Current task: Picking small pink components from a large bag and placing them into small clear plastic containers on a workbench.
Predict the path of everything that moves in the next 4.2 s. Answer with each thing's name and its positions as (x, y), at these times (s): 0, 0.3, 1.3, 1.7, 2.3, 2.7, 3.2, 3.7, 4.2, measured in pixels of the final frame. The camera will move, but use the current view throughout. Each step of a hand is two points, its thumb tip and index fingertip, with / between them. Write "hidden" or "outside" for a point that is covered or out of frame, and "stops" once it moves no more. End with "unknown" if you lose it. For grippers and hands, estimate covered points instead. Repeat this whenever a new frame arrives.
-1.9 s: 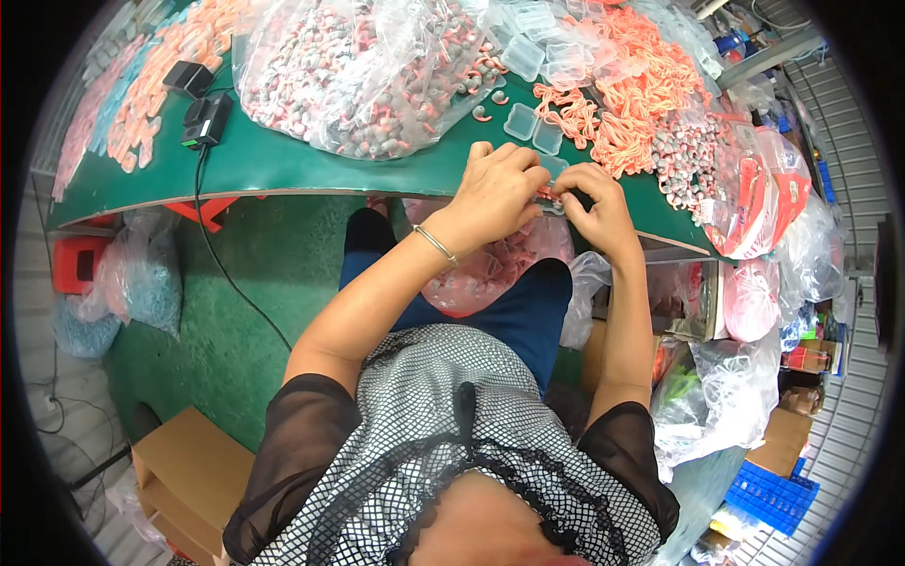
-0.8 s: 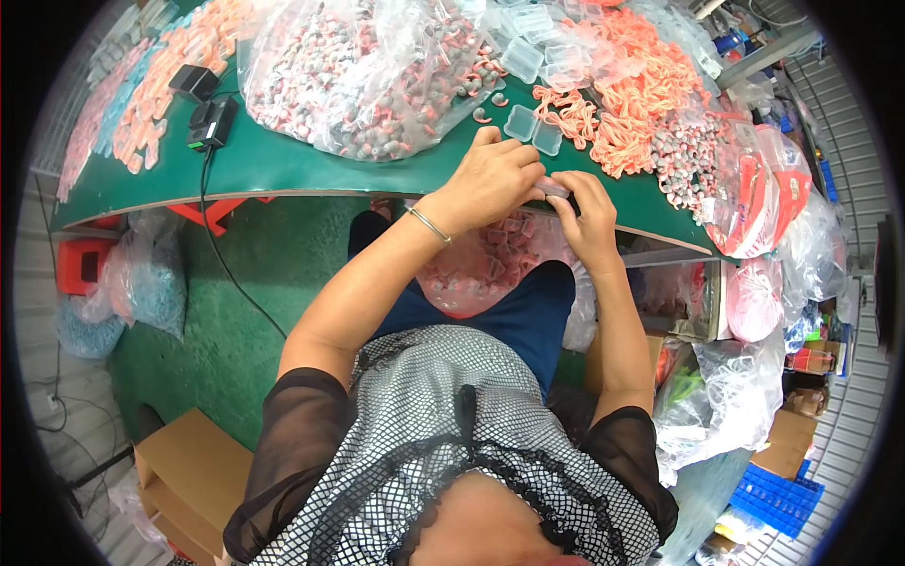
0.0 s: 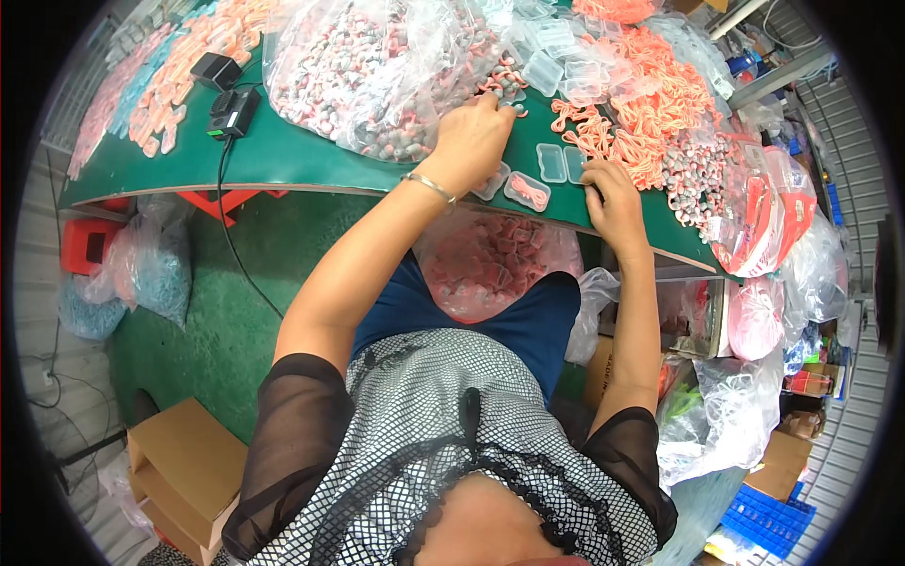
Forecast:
clear plastic case: (564, 164) (571, 180) (583, 190) (583, 190) (583, 190) (583, 190) (580, 187) (570, 184) (565, 181)
coiled orange cord: hidden hidden hidden hidden hidden hidden hidden (576, 142) (558, 186)
pink and grey earplug: (519, 110) (531, 148) (570, 193) (576, 199) hidden hidden hidden hidden hidden
pink and grey earplug: hidden hidden hidden hidden (652, 218) (623, 209) (581, 200) (574, 197) hidden
left hand: (498, 135)/(497, 127) (524, 143)/(523, 136) (568, 192)/(564, 183) (574, 198)/(568, 191) (569, 198)/(562, 192) (563, 200)/(557, 191) (555, 205)/(565, 179) (550, 206)/(554, 179) (548, 206)/(552, 176)
right hand: (587, 186)/(587, 179) (577, 195)/(575, 186) (660, 190)/(669, 173) (639, 208)/(640, 192) (651, 225)/(658, 212) (624, 214)/(628, 206) (598, 187)/(593, 177) (583, 149)/(584, 145) (577, 190)/(577, 182)

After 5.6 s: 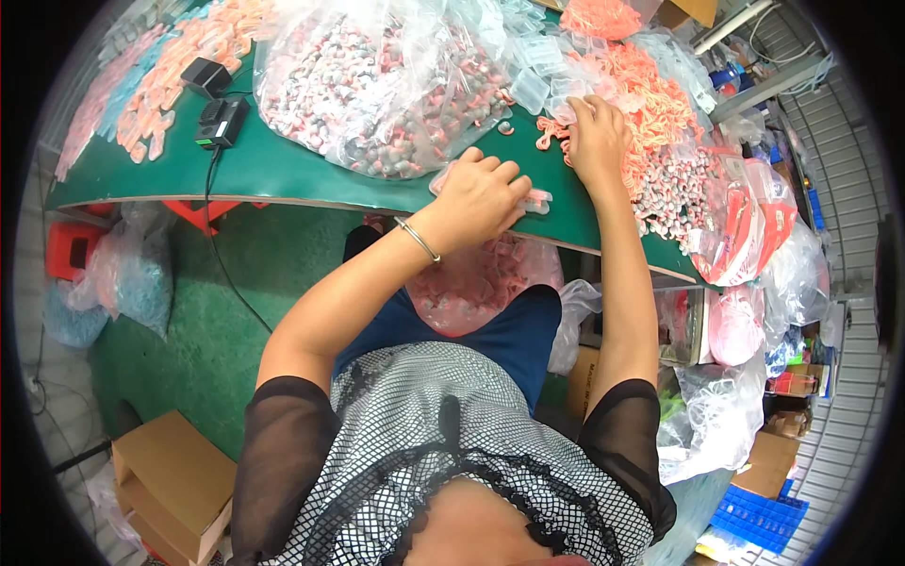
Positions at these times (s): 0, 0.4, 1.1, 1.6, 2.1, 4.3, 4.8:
clear plastic case: (444, 180) (444, 180) (444, 180) (444, 180) (494, 201) hidden hidden
clear plastic case: (567, 112) (574, 110) (564, 175) stops
left hand: (517, 210)/(522, 190) (514, 214)/(526, 184) (519, 207)/(528, 179) (531, 208)/(533, 185) (508, 215)/(515, 170) (456, 287)/(453, 286) (502, 296)/(515, 285)
right hand: (571, 124)/(569, 106) (598, 125)/(594, 108) (543, 208)/(547, 185) (548, 210)/(555, 190) (537, 208)/(545, 186) (460, 296)/(468, 286) (575, 240)/(577, 229)

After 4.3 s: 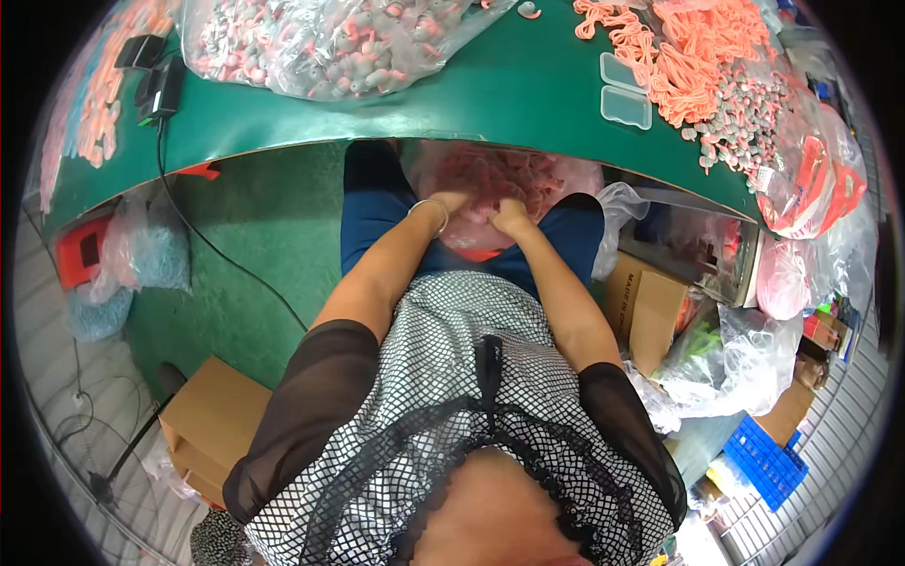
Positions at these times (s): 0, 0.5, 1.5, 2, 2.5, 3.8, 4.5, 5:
clear plastic case: (624, 92) (624, 92) (590, 98) (575, 88) (573, 90) (572, 82) (576, 92) (580, 95)
coiled orange cord: hidden hidden (617, 67) (617, 67) (617, 67) (617, 67) (587, 91) (579, 103)
left hand: (483, 193)/(480, 191) (537, 227)/(552, 211) (523, 11)/(529, 10) (522, 27)/(516, 19) (518, 33)/(521, 27) (566, 122)/(565, 87) (559, 127)/(564, 86) (558, 126)/(567, 82)
right hand: (488, 202)/(497, 190) (632, 163)/(635, 150) (596, 126)/(604, 119) (549, 108)/(582, 105) (681, 131)/(690, 129) (600, 113)/(596, 104) (603, 105)/(603, 93) (603, 79)/(600, 61)

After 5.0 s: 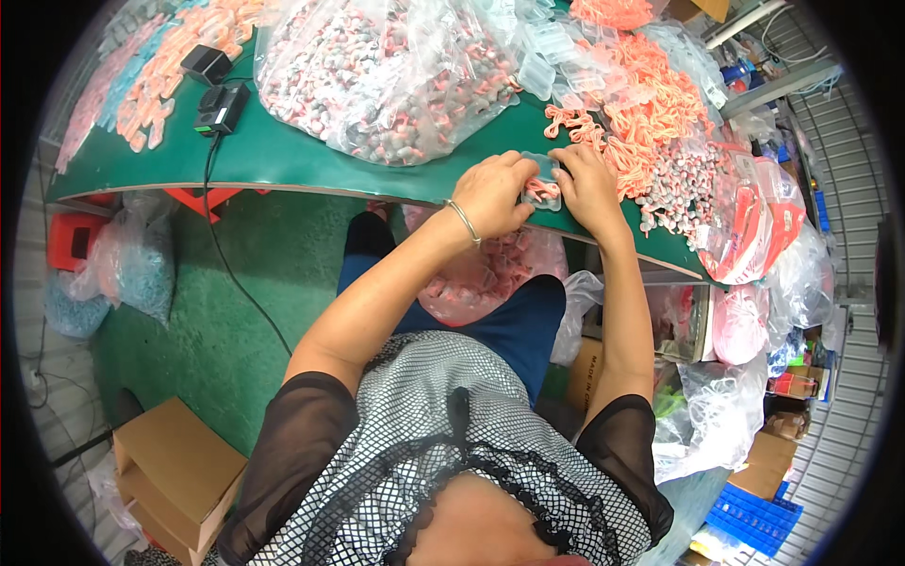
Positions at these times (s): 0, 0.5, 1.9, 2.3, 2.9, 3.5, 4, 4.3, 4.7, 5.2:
clear plastic case: (543, 183) (545, 191) hidden hidden (498, 186) stops
clear plastic case: hidden hidden (572, 142) (556, 152) (546, 153) (542, 170) stops
clear plastic case: hidden hidden (591, 150) (608, 144) (599, 155) (589, 167) (579, 172) stops
coiled orange cord: (542, 188) hidden hidden hidden hidden (498, 182) (498, 182) (498, 182) (498, 182) hidden
pink and grey earplug: hidden hidden hidden hidden hidden hidden (645, 223) (639, 223) (585, 195) (555, 186)
pink and grey earplug: hidden hidden hidden hidden hidden hidden hidden hidden (521, 145) (541, 166)
left hand: (525, 206)/(534, 172) (532, 199)/(534, 177) (564, 133)/(565, 107) (547, 145)/(544, 115) (539, 144)/(543, 119) (487, 110)/(490, 100) (492, 116)/(503, 109) (486, 136)/(499, 131) (519, 151)/(521, 146) (532, 166)/(537, 162)
right hand: (561, 169)/(559, 155) (547, 200)/(549, 180) (565, 171)/(578, 143) (614, 151)/(612, 135) (566, 174)/(566, 152) (550, 199)/(552, 183) (648, 225)/(653, 218) (640, 224)/(645, 221) (589, 199)/(590, 185) (559, 188)/(564, 179)

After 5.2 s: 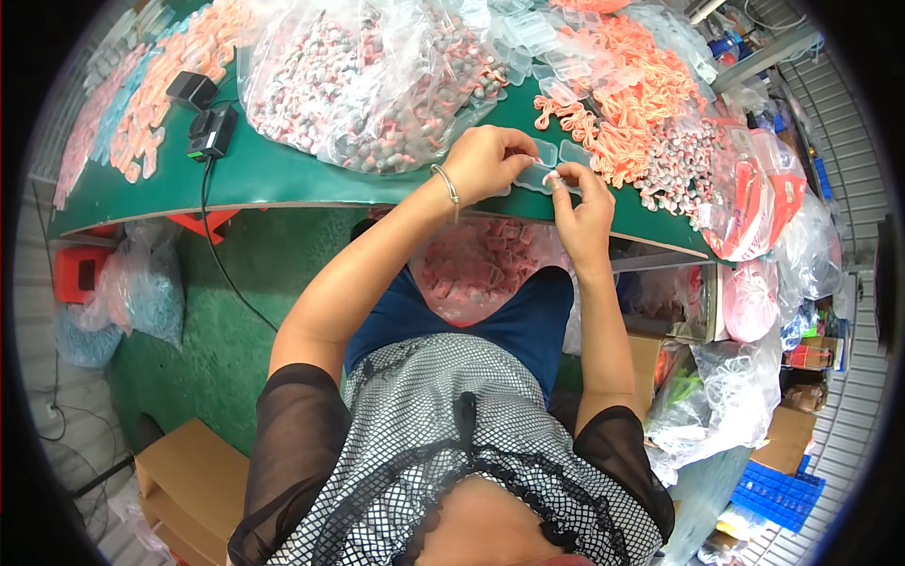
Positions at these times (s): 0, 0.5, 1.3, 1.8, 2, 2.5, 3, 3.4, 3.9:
coiled orange cord: hidden hidden (549, 108) (532, 169) (534, 173) (539, 173) (536, 170) (534, 168) (528, 169)
left hand: (526, 160)/(531, 156) (522, 179)/(520, 168) (523, 192)/(525, 165) (523, 189)/(530, 147) (519, 190)/(524, 163) (526, 182)/(530, 143) (524, 176)/(525, 161) (520, 186)/(515, 171) (516, 110)/(524, 98)
right hand: (556, 180)/(560, 171) (546, 178)/(555, 177) (544, 122)/(556, 126) (550, 173)/(551, 167) (554, 174)/(549, 164) (556, 156)/(560, 144) (542, 181)/(545, 162) (573, 185)/(579, 165) (568, 198)/(574, 177)

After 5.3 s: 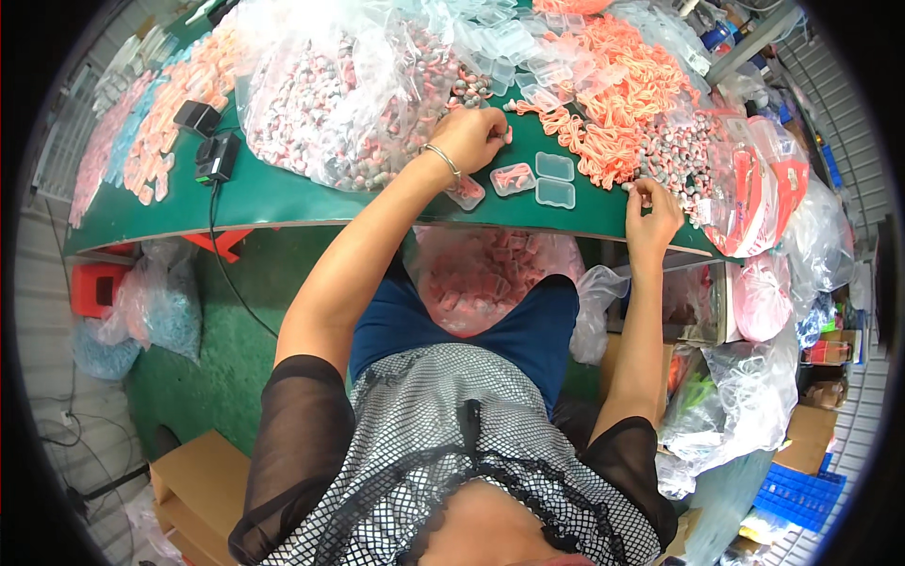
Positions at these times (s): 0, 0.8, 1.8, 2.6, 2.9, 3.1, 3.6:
coiled orange cord: hidden hidden hidden hidden (574, 140) (579, 138) (550, 188)
pink and grey earplug: (629, 187) (593, 194) (594, 187) (564, 197) (564, 199) (561, 199) hidden
left hand: (501, 139)/(500, 134) (513, 152)/(505, 148) (507, 102)/(506, 96) (546, 203)/(547, 186) (542, 211)/(545, 185) (538, 213)/(543, 185) (536, 210)/(536, 185)
right hand: (635, 190)/(638, 186) (596, 199)/(598, 176) (599, 182)/(601, 174) (573, 197)/(575, 192) (577, 149)/(584, 142) (583, 144)/(590, 139) (564, 191)/(561, 182)

